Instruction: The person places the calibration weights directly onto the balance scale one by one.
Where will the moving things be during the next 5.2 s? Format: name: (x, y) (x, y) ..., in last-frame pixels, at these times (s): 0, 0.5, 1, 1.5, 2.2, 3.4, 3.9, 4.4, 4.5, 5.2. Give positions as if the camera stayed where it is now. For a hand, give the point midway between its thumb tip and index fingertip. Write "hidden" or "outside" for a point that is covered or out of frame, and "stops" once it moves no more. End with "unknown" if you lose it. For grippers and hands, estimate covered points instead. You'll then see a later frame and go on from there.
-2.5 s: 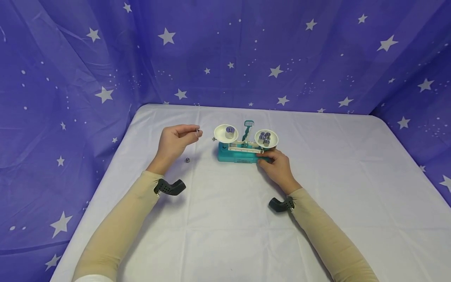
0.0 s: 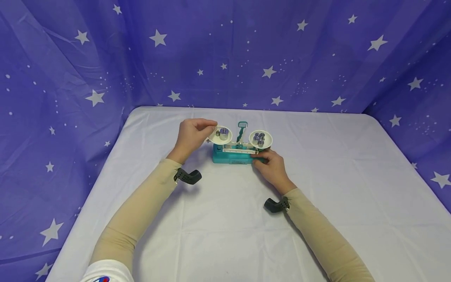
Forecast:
small metal calibration weight: (181, 162) (181, 162) (181, 162) (181, 162) (181, 162) (187, 162) (188, 159) (192, 148) (194, 147) (200, 131)
left hand: (214, 125) (197, 129) (179, 143) (175, 154) (179, 162) (186, 162) (186, 158) (190, 146) (192, 144) (199, 128)

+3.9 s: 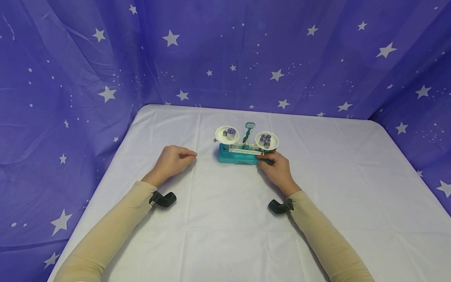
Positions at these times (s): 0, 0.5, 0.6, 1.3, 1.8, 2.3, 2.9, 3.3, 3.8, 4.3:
small metal calibration weight: (195, 157) (200, 147) (202, 145) (209, 130) (222, 132) (223, 135) (224, 135) stops
left hand: (193, 156) (198, 145) (200, 143) (207, 127) (221, 131) (223, 132) (223, 132) (223, 133) (219, 128) (209, 120)

